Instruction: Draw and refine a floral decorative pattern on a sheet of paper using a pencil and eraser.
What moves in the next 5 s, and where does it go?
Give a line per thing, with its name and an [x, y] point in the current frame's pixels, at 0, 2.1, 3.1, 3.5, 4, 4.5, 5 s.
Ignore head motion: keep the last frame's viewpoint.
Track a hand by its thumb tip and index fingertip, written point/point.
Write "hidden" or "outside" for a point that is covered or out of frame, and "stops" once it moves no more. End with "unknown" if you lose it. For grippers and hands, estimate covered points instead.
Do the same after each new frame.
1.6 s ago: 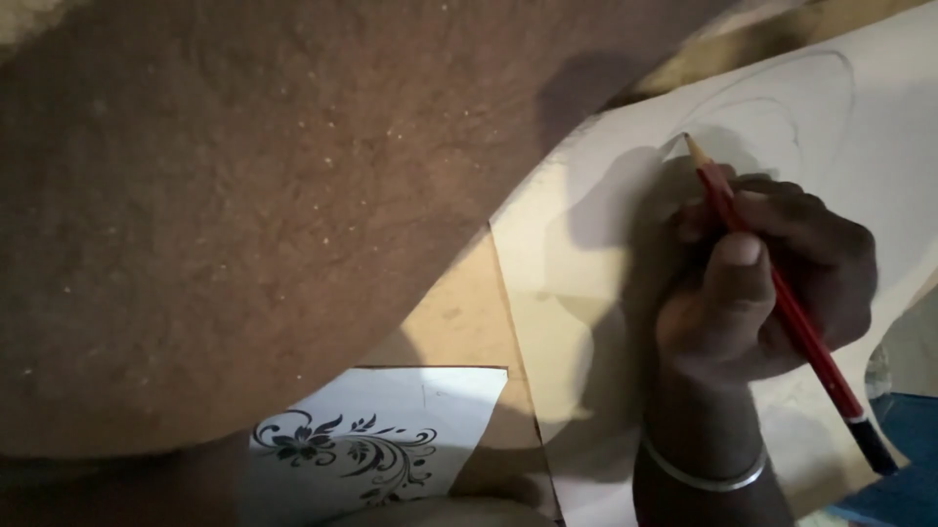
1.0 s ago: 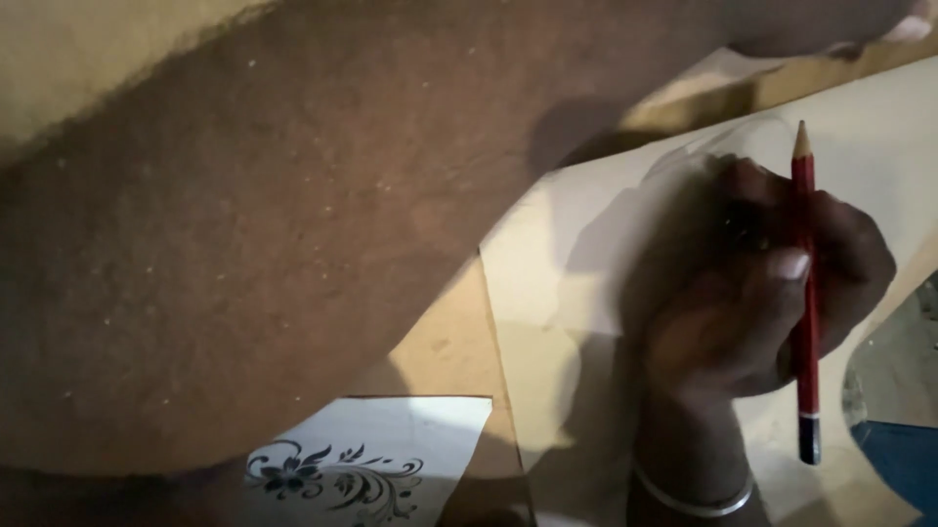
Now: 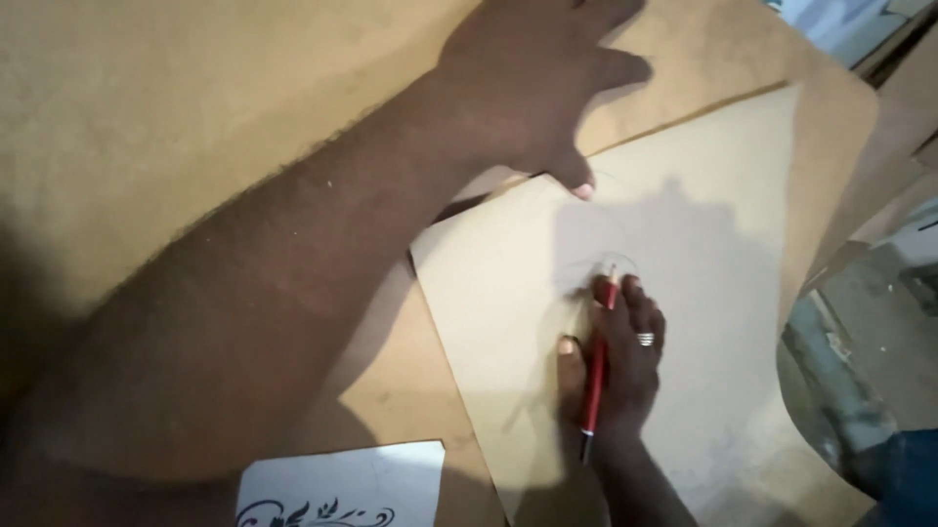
red pencil: [598, 363] [555, 281] [545, 333] [542, 352] [536, 364] [519, 363] [472, 399]
large beige drawing sheet: [645, 337] [645, 337] [560, 327] [529, 323] [551, 290] [549, 266] [565, 264]
brown drawing board: [410, 249] [410, 249] [410, 249] [410, 249] [410, 249] [410, 249] [506, 190]
white paper with black floral print: [340, 492] [340, 492] [340, 492] [340, 492] [340, 492] [379, 438] [397, 436]
right hand: [572, 338]/[599, 305] [546, 289]/[555, 251] unknown

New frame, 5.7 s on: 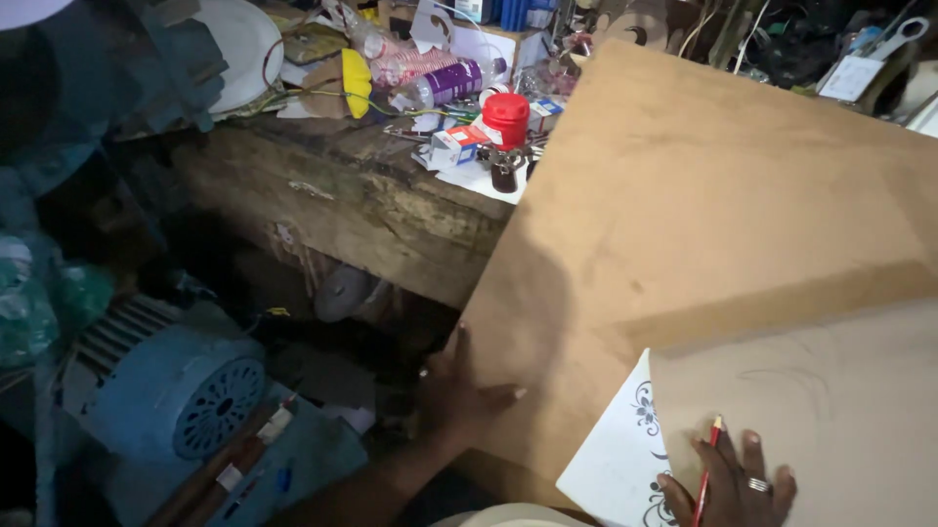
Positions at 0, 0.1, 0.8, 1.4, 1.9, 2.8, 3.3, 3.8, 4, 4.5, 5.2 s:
red pencil: [705, 480] [692, 478] [690, 483] [676, 486] [695, 483] [708, 497] [746, 517] outside outside [729, 463] [684, 493]
white and blue eraser: hidden hidden hidden hidden hidden hidden outside [720, 506] [703, 502] [723, 509] [845, 459]
large beige drawing sheet: [828, 425] [818, 416] [815, 438] [868, 468] [898, 484] [934, 489] [930, 495] [937, 511] [934, 507] outside outside
brown drawing board: [762, 322] [773, 321] [753, 306] [783, 392] stops
left hand: [513, 393]/[456, 325] [517, 393]/[465, 323] [467, 376]/[457, 369] [552, 459]/[559, 430] outside outside outside [713, 511]/[704, 503] [716, 486]/[737, 459] [679, 439]/[697, 436] [664, 468]/[687, 444]
right hand: [662, 471]/[703, 440] [655, 471]/[692, 441] [645, 474]/[679, 437] [643, 486]/[667, 441] [656, 485]/[682, 442] [667, 493]/[694, 450] [702, 508]/[715, 463] [689, 517]/[705, 470] [694, 509]/[696, 479] [701, 517]/[723, 477] [824, 459]/[837, 441]

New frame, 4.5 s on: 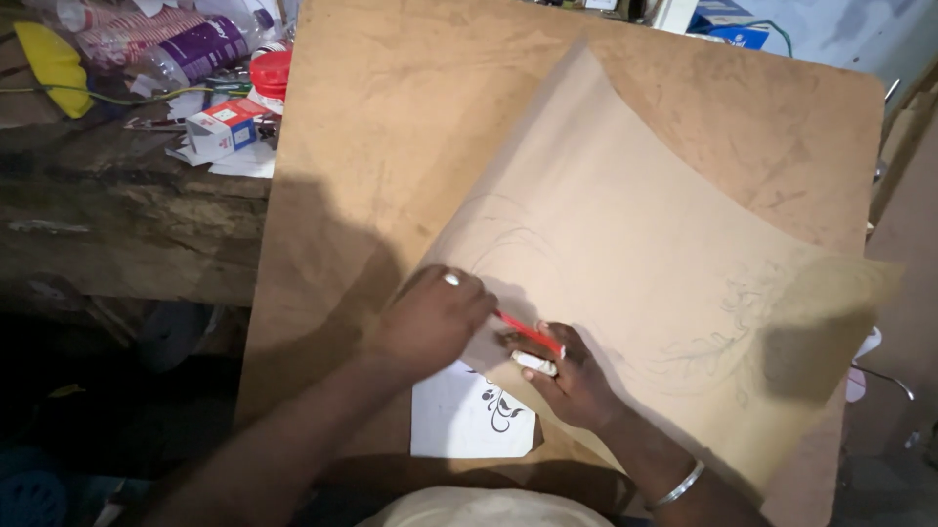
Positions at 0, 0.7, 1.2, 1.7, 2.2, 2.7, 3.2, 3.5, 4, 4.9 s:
red pencil: [516, 325] [498, 367] stops
white and blue eraser: [535, 363] [591, 282] [549, 268] [544, 263] [526, 273] [519, 277] [516, 265] [503, 260] [499, 259] [489, 291]
large beige drawing sheet: [638, 278] [621, 251] [572, 262] stops
left hand: [475, 326]/[489, 317] [478, 355]/[487, 327] [484, 361]/[487, 318] stops
right hand: [523, 378]/[526, 339] [579, 289]/[584, 272] [539, 276]/[546, 255] [540, 267]/[549, 252] [518, 275]/[525, 259] [511, 284]/[516, 268] [513, 268]/[515, 249] [495, 269]/[498, 244] [484, 277]/[490, 253] [488, 301]/[484, 276]

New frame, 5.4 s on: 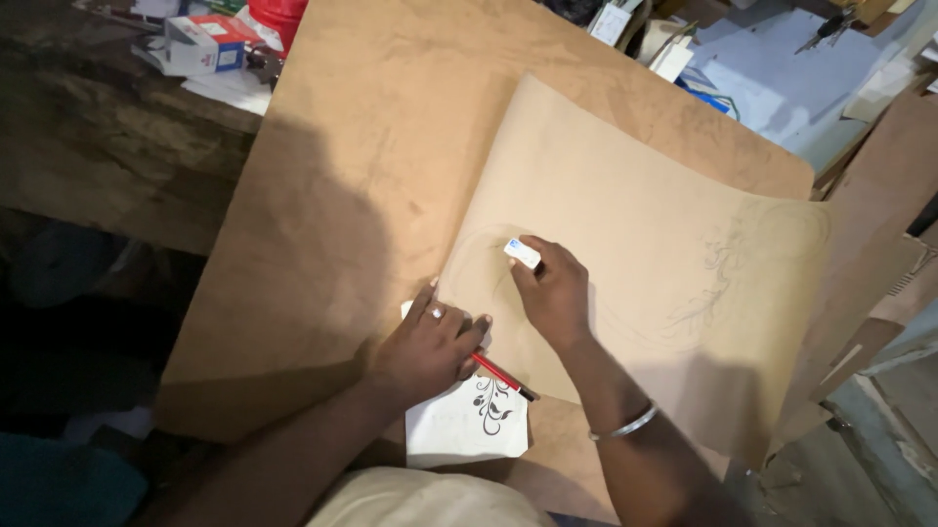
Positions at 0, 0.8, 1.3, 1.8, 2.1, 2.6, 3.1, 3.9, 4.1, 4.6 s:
white and blue eraser: [522, 253] [557, 265] [535, 265] [540, 266] [558, 270] [543, 271] [568, 282] [578, 278] [563, 267] [635, 292]
right hand: [512, 262]/[522, 240] [543, 270]/[558, 253] [524, 270]/[539, 257] [529, 269]/[543, 256] [545, 272]/[563, 263] [537, 270]/[553, 265] [557, 280]/[574, 278] [567, 268]/[575, 273] [550, 263]/[563, 265] [619, 280]/[619, 281]

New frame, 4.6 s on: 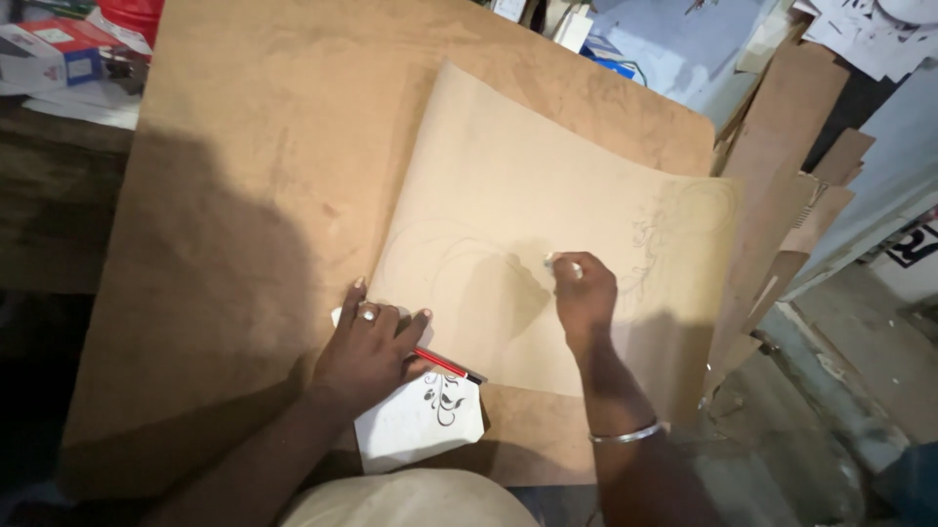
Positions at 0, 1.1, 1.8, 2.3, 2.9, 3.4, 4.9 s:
red pencil: [431, 357] [432, 350] [436, 346] [436, 342] [433, 341] [416, 348] [520, 354]
white and blue eraser: [566, 265] [527, 286] [510, 283] [613, 351] [574, 341] [505, 361] [413, 291]
large beige drawing sheet: [553, 261] [553, 261] [553, 261] [553, 261] [553, 261] [569, 294] [526, 303]
left hand: [427, 369]/[423, 311] [426, 363]/[425, 306] [429, 362]/[436, 303] [427, 351]/[433, 294] [425, 347]/[433, 292] [396, 344]/[420, 295] [411, 316]/[400, 306]
right hand: [549, 256]/[550, 256] [519, 282]/[528, 281] [508, 281]/[519, 277] [601, 346]/[616, 333] [562, 353]/[571, 327] [503, 374]/[506, 346] [515, 351]/[514, 347]

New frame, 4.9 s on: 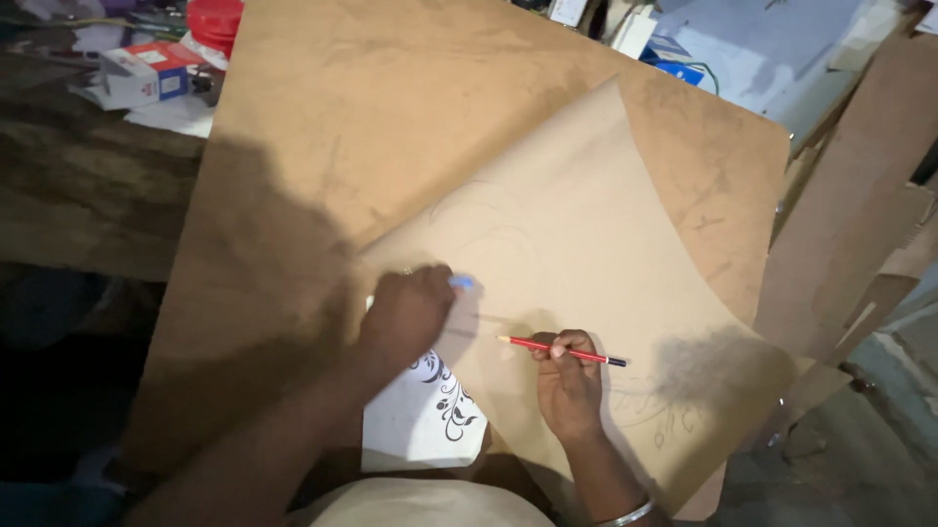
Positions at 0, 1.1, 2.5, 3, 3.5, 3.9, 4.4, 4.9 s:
red pencil: [563, 351] [517, 268] [511, 270] [518, 266] [528, 266] [534, 267] [530, 266] [514, 266]
white and blue eraser: [459, 281] [429, 248] stops
left hand: [456, 305]/[445, 295] [428, 261]/[417, 241] stops
right hand: [558, 347]/[557, 343] [485, 259]/[483, 252] [480, 259]/[478, 249] [492, 247]/[491, 237] [506, 240]/[509, 233] [517, 242]/[519, 235] [511, 241]/[513, 236] [492, 247]/[489, 238]

